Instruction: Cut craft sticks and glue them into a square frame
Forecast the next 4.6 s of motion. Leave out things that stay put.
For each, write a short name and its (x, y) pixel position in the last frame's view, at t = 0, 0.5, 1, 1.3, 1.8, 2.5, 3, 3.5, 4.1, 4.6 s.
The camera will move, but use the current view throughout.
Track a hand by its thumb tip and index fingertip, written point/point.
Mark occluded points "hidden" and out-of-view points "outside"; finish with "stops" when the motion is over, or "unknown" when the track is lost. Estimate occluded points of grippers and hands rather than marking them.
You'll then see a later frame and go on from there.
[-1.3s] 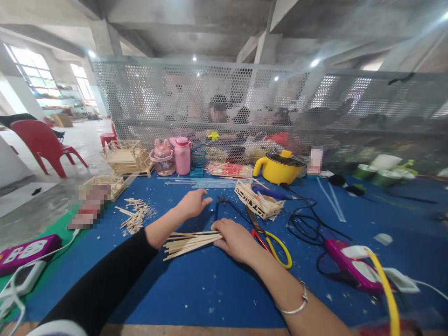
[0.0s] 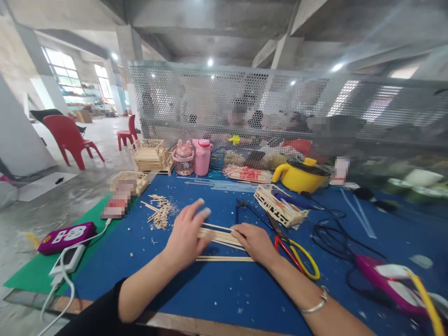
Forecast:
bundle of wooden craft sticks: (223, 240) (235, 245) (229, 232) (225, 232) (222, 229) (225, 230) (227, 232) (231, 233) (224, 229) (224, 229)
blue-handled cutting pliers: (244, 211) (240, 228) (234, 255) (229, 278) (230, 251) stops
long wooden craft stick: (218, 227) (225, 199) (226, 186) (203, 294) (224, 200) (255, 191) (232, 196) (232, 206) (233, 206) (238, 156)
left hand: (213, 236)/(212, 216) (236, 264)/(236, 243) (223, 225)/(223, 224) (212, 210)/(216, 209) (200, 199)/(203, 191) (201, 220)/(204, 211) (209, 223)/(215, 221) (212, 225)/(214, 216) (241, 285)/(232, 284) (302, 280)/(301, 264)
right hand: (234, 230)/(231, 232) (232, 215)/(238, 214) (248, 219)/(246, 220) (250, 314)/(251, 325) (246, 219)/(246, 232) (258, 212)/(252, 217) (244, 213)/(240, 219) (251, 217)/(249, 223) (252, 218)/(249, 222) (236, 177)/(231, 182)

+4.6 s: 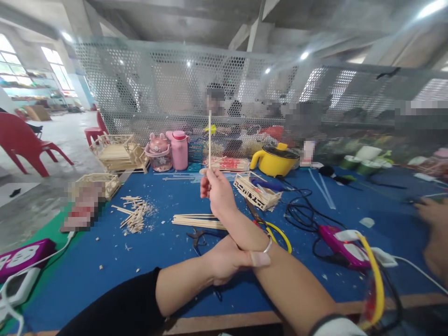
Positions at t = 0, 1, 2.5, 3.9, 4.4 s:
blue-handled cutting pliers: (204, 244) (204, 244) (206, 242) (218, 247) (218, 247)
long wooden craft stick: (210, 145) (199, 208) (206, 214) (203, 210) (201, 211)
left hand: (272, 262)/(273, 245) (176, 206)/(179, 205) (191, 223)/(199, 216) (159, 195)/(173, 190) (166, 196)/(179, 193)
right hand: (210, 167)/(206, 172) (222, 208)/(217, 208) (226, 239)/(228, 235) (232, 199)/(229, 190) (225, 197)/(222, 193)

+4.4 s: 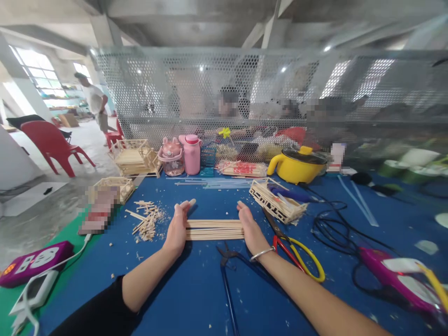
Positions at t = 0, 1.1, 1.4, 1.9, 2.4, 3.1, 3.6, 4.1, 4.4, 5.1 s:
long wooden craft stick: (214, 221) (217, 221) (218, 220) (217, 222) (215, 220) (215, 222) (214, 221) (215, 210) (223, 216) (226, 213)
wooden craft stick: hidden hidden hidden hidden hidden hidden (213, 224) (215, 212) (222, 220) (226, 217)
left hand: (177, 204)/(190, 201) (197, 242)/(199, 223) (196, 239)/(198, 219) (190, 220)/(194, 213) (183, 215)/(186, 214) (183, 220)/(186, 224) (181, 222)/(186, 224) (190, 213)/(190, 216) (196, 219)/(199, 223) (202, 227)/(196, 232)
right hand: (241, 208)/(237, 202) (250, 216)/(247, 218) (244, 221)/(241, 218) (246, 221)/(240, 216) (248, 218)/(242, 217) (244, 221)/(242, 224) (240, 220)/(242, 223) (243, 207)/(244, 213) (252, 214)/(252, 220) (261, 206)/(259, 189)

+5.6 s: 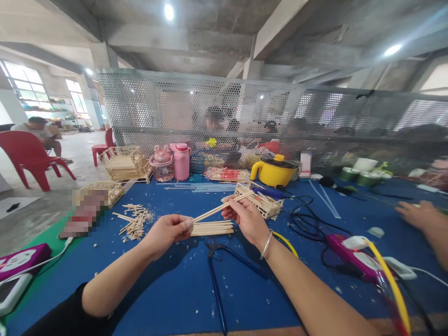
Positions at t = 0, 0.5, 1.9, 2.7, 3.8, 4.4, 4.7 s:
blue-handled cutting pliers: (219, 258) (219, 258) (219, 259) (220, 227) (217, 231) (220, 225) (222, 226)
long wooden craft stick: (217, 208) (222, 206) (190, 222) (190, 222) (194, 226) stops
wooden craft stick: (217, 211) (222, 208) (190, 224) (191, 224) (195, 228) stops
left hand: (196, 221)/(190, 232) (188, 212)/(196, 226) (195, 220)/(196, 227) (196, 220)/(197, 227) (200, 226)/(202, 234) stops
right hand: (229, 198)/(224, 201) (235, 195)/(231, 197) (218, 322)/(221, 256) (241, 249)/(228, 246) (227, 251)/(216, 234) (227, 244)/(211, 229) (227, 240)/(217, 235)

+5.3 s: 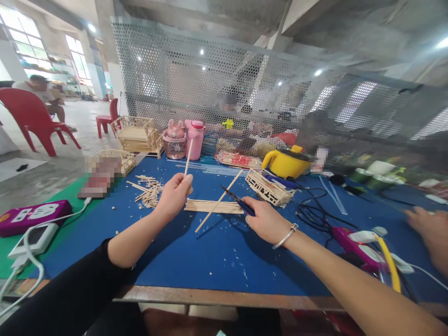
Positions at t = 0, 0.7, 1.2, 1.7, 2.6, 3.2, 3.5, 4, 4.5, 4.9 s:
blue-handled cutting pliers: (239, 203) (234, 185) (217, 189) (243, 183) (248, 182) (270, 179) (273, 177) (256, 181) (248, 179) (241, 194)
long wooden craft stick: (187, 166) (195, 179) (190, 183) (208, 187) (227, 198) (240, 194) (240, 194) (227, 205) (215, 187) (206, 180)
wooden craft stick: (218, 202) (203, 189) (200, 187) (212, 200) (218, 215) (232, 209) (232, 210) (221, 222) (213, 194) (205, 187)
left hand: (194, 177)/(195, 187) (205, 186)/(206, 197) (203, 188)/(206, 194) (218, 205)/(211, 217) (226, 206)/(228, 213) (227, 229)/(227, 228) (227, 232)/(223, 235) (220, 206)/(233, 219) (217, 200)/(218, 209) (210, 189)/(212, 198)
right hand: (248, 215)/(240, 212) (238, 207)/(227, 204) (214, 197)/(213, 180) (240, 198)/(236, 190) (225, 197)/(229, 191) (244, 185)/(246, 183) (244, 186)/(246, 174) (229, 198)/(230, 179) (236, 185)/(230, 185) (234, 200)/(234, 197)

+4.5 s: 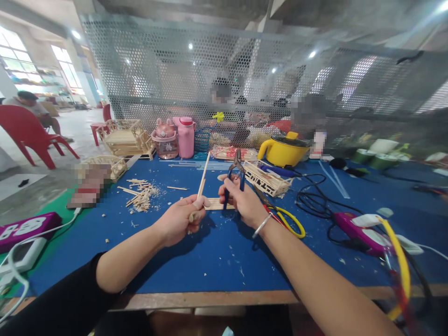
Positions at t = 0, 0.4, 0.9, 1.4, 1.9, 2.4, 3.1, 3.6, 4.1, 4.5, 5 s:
blue-handled cutting pliers: (236, 172) (232, 188) (237, 192) (246, 200) (246, 200) (246, 200) (246, 200) (246, 200) (246, 200) (246, 200) hidden
long wooden craft stick: (202, 184) (193, 177) (187, 175) (180, 168) (196, 175) (181, 168) (195, 171) (197, 170) (182, 163) (187, 165) (188, 165)
wooden craft stick: (201, 191) (193, 185) (188, 186) (184, 188) (197, 192) (184, 176) (194, 183) (196, 186) (187, 178) (193, 182) (193, 182)
left hand: (206, 197)/(208, 206) (198, 186)/(201, 195) (185, 183)/(195, 188) (184, 179)/(193, 189) (201, 191)/(207, 203) (190, 180)/(192, 191) (200, 189)/(201, 202) (196, 194)/(196, 214) (201, 187)/(209, 184) (212, 200)/(216, 190) (203, 193)/(215, 188)
right hand: (224, 180)/(220, 180) (225, 195)/(227, 191) (210, 195)/(207, 187) (205, 195)/(206, 196) (212, 194)/(212, 205) (203, 205)/(194, 201) (210, 209)/(207, 216) (202, 210)/(205, 213) (220, 227)/(191, 187) (225, 236)/(187, 194) (225, 221)/(200, 187)

